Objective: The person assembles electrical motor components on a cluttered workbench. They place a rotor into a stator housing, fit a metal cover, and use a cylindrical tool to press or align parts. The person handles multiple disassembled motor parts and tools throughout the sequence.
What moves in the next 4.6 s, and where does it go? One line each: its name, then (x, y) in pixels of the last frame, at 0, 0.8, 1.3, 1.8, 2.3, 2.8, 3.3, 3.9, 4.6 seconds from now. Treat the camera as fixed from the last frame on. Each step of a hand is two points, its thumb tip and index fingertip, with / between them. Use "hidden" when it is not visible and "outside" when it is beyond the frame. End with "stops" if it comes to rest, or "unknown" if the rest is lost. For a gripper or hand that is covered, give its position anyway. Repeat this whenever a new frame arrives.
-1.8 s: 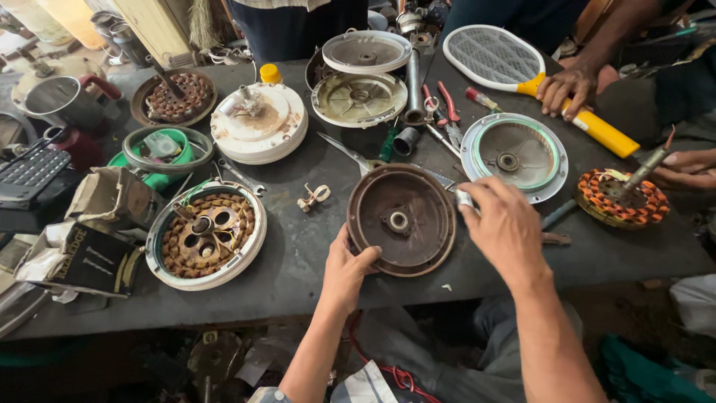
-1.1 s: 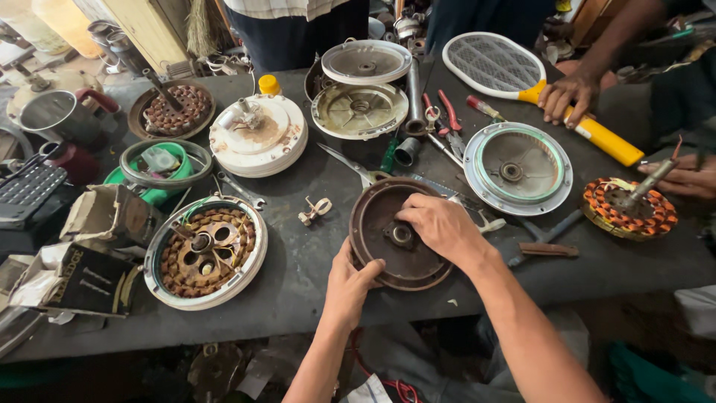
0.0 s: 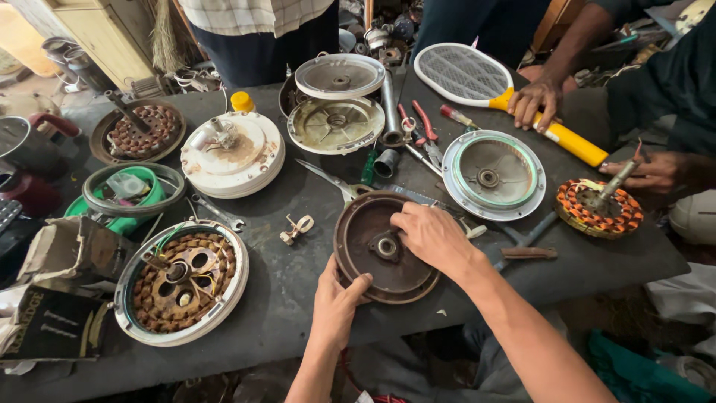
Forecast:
right hand: (400, 236)/(399, 226) (417, 224)/(411, 214) (415, 243)/(416, 233) (415, 238)/(414, 229) (419, 249)/(420, 240) (418, 247)/(418, 237) (418, 244)/(416, 236) stops

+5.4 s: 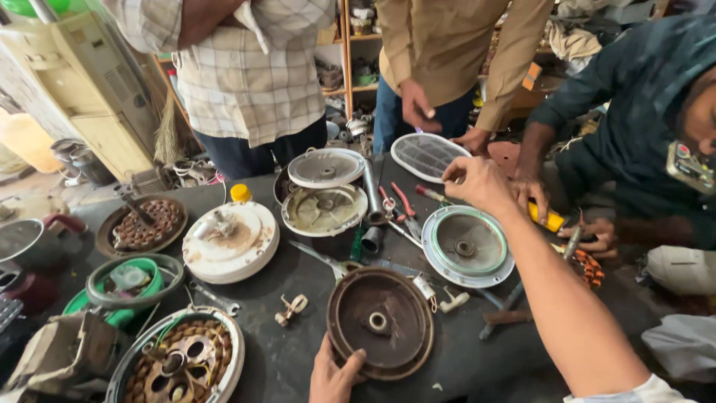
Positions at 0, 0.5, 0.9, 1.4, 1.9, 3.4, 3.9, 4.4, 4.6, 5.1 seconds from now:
round metal motor cover, brown inside and beige outside: (379, 322) (384, 321) (383, 327) (383, 327) (390, 327) (391, 333) hidden hidden hidden (387, 333)
brown copper-wound stator with shaft: (147, 223) (147, 223) (147, 223) (147, 223) (147, 223) (147, 223) (160, 212) (160, 172) (190, 188) (314, 375)
left hand: (360, 353)/(347, 322) (363, 351)/(350, 316) (363, 357)/(350, 324) (364, 360)/(354, 326) (367, 366)/(357, 325) (142, 188)/(110, 171) (143, 187)/(128, 174) (130, 145)/(115, 117) (160, 150)/(153, 110) (297, 327)/(307, 276)
right hand: (448, 186)/(449, 178) (447, 157)/(448, 152) (466, 152)/(464, 142) (428, 351)/(425, 342) (443, 344)/(448, 315) (424, 368)/(409, 358) unknown

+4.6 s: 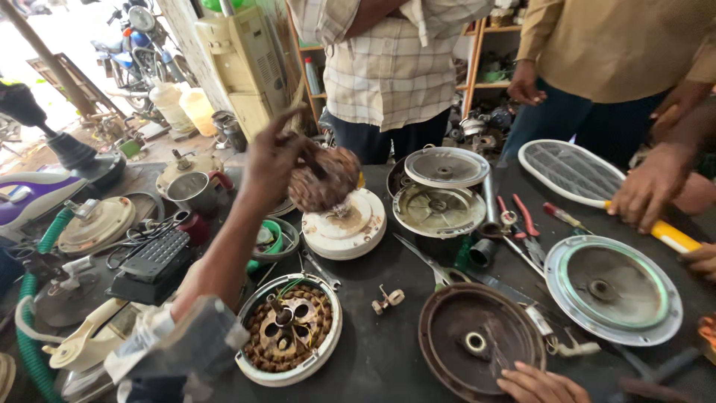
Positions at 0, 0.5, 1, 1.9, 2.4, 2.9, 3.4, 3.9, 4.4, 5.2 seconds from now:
round metal motor cover, brown inside and beige outside: hidden (488, 357) (480, 356) (482, 352) (473, 366) (473, 366) (473, 366) (473, 366) (473, 366) (480, 346)
brown copper-wound stator with shaft: (323, 179) (418, 389) outside outside outside outside outside outside outside outside
left hand: (302, 142)/(300, 106) (406, 330)/(422, 283) (395, 372)/(410, 328) (392, 402)/(407, 357) outside/(415, 364) outside/(413, 362) (407, 395)/(411, 348) (409, 393)/(411, 348) (408, 400)/(415, 358) (391, 393)/(396, 378)

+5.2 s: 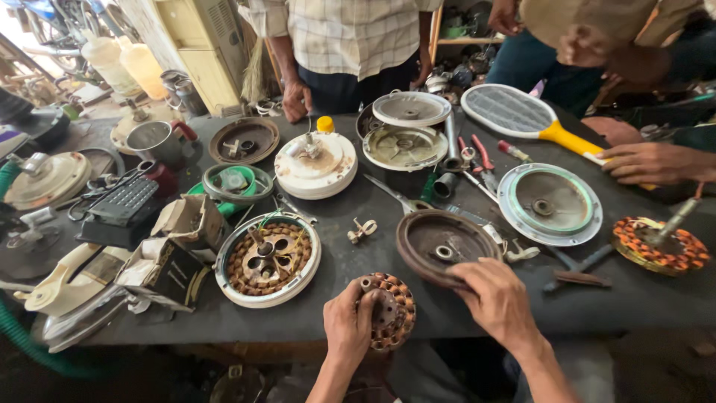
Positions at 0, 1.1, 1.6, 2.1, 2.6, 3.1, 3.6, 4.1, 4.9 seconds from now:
round metal motor cover, brown inside and beige outside: (447, 250) (429, 263) (420, 263) (426, 263) (427, 273) (418, 275) (415, 274) (415, 275) (420, 279)
left hand: (372, 291)/(376, 280) (386, 285)/(402, 269) (361, 290)/(374, 276) (377, 288)/(390, 270) (369, 274)/(377, 228) (381, 265)/(376, 231) (390, 265)/(377, 235) (390, 261)/(376, 235) (394, 267)/(378, 238)
right hand: (459, 290)/(456, 270) (496, 258)/(471, 244) (483, 254)/(458, 242) (491, 257)/(465, 245) (491, 275)/(466, 262) (446, 295)/(463, 257) (433, 314)/(450, 267) (426, 325)/(448, 269) (455, 310)/(465, 277)

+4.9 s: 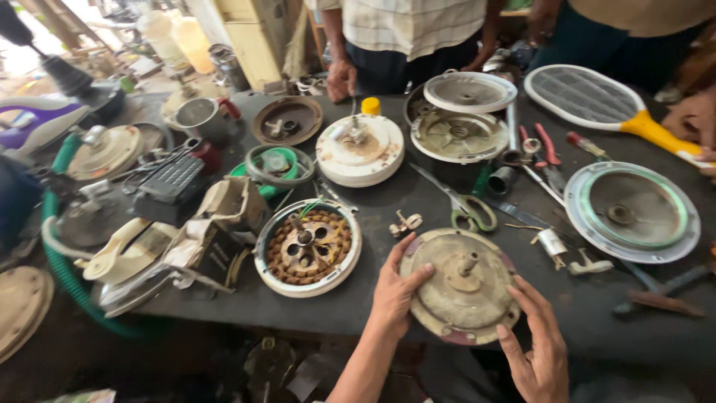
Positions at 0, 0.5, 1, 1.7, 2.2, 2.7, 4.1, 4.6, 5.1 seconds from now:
silver metal pipe: (512, 129) (512, 129) (519, 114) (574, 111) (522, 250) (503, 259) (521, 264) (546, 223) (581, 196)
left hand: (434, 269)/(418, 235) (438, 264)/(421, 232) (431, 255)/(419, 230) (425, 254)/(415, 230) (424, 257)/(411, 231) (426, 260)/(405, 229) (434, 260)/(397, 229) (443, 265)/(400, 228) (446, 265)/(398, 227)
right hand: (500, 323)/(514, 287) (528, 171)/(533, 145) (518, 128)/(531, 124) (596, 122)/(574, 129) (561, 302)/(556, 255) (540, 308)/(538, 253) (561, 335)/(565, 277) (550, 298)/(558, 247) (562, 286)/(585, 228)

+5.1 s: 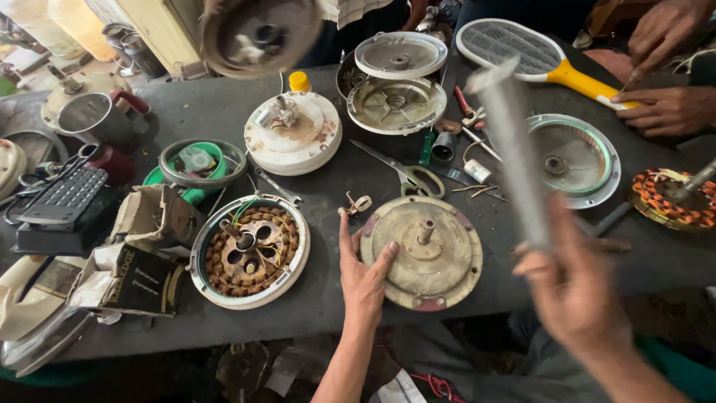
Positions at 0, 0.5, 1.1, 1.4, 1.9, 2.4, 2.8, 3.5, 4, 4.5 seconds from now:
round metal motor cover, brown inside and beige outside: (422, 253) (426, 249) (425, 243) (429, 242) (430, 245) (428, 250) (429, 247) (435, 250) stops
silver metal pipe: (518, 160) (544, 153) (506, 225) (477, 231) (526, 174) (523, 231) (508, 193) (550, 164) (507, 233) (543, 186)
left hand: (397, 246)/(343, 213) (399, 243)/(344, 210) (433, 270)/(390, 203) (448, 272)/(403, 192) (460, 275)/(395, 194) (452, 267)/(400, 200) (446, 282)/(388, 204) (457, 286)/(394, 209) (458, 274)/(399, 203) (470, 279)/(406, 200)
right hand: (509, 252)/(524, 191) (547, 242)/(573, 175) (534, 272)/(534, 234) (509, 278)/(506, 236) (527, 261)/(546, 205) (550, 287)/(553, 247) (544, 270)/(548, 212) (569, 261)/(591, 193) (536, 283)/(535, 240) (534, 274)/(551, 215)

